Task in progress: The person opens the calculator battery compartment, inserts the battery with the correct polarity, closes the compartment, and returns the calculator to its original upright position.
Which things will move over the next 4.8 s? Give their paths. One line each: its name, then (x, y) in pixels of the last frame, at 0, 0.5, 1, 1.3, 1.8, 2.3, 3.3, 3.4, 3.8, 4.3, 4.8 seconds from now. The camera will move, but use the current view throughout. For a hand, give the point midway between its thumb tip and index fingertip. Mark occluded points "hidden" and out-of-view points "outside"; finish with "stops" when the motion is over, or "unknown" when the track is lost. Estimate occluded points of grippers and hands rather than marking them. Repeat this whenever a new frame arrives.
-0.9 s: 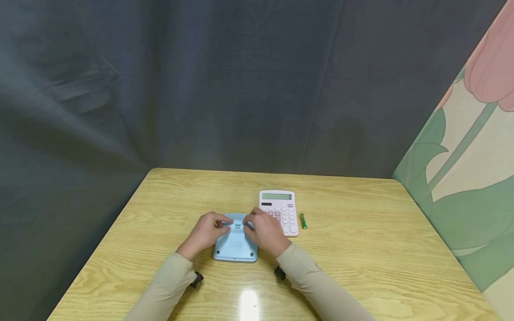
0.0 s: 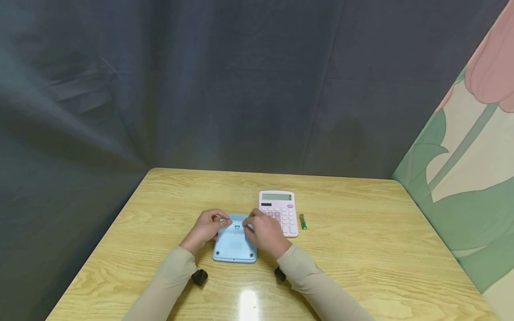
blue calculator: (235, 239) (235, 239) (235, 239) (235, 239) (236, 239) (236, 235) (240, 224) (238, 224) (233, 222) (231, 221) (232, 218)
left hand: (236, 221) (234, 220) (230, 220) (229, 221) (230, 222) (229, 219) (240, 211) (239, 208) (239, 209) (232, 208) (226, 206)
right hand: (249, 228) (249, 228) (256, 226) (260, 230) (260, 231) (257, 226) (245, 214) (243, 214) (236, 221) (236, 234) (238, 237)

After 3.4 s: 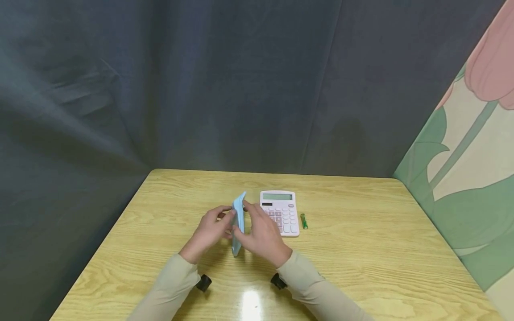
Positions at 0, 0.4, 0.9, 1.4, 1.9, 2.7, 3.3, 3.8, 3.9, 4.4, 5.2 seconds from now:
blue calculator: (239, 224) (234, 222) (232, 220) (233, 218) (230, 218) (226, 213) (226, 209) (223, 204) stops
left hand: (240, 208) (240, 208) (233, 208) (226, 206) (219, 213) (223, 222) (220, 219) (218, 214) (218, 213) (216, 212) (253, 222)
right hand: (243, 214) (236, 221) (236, 233) (239, 237) (243, 237) (242, 239) (250, 231) (277, 217) (281, 215) stops

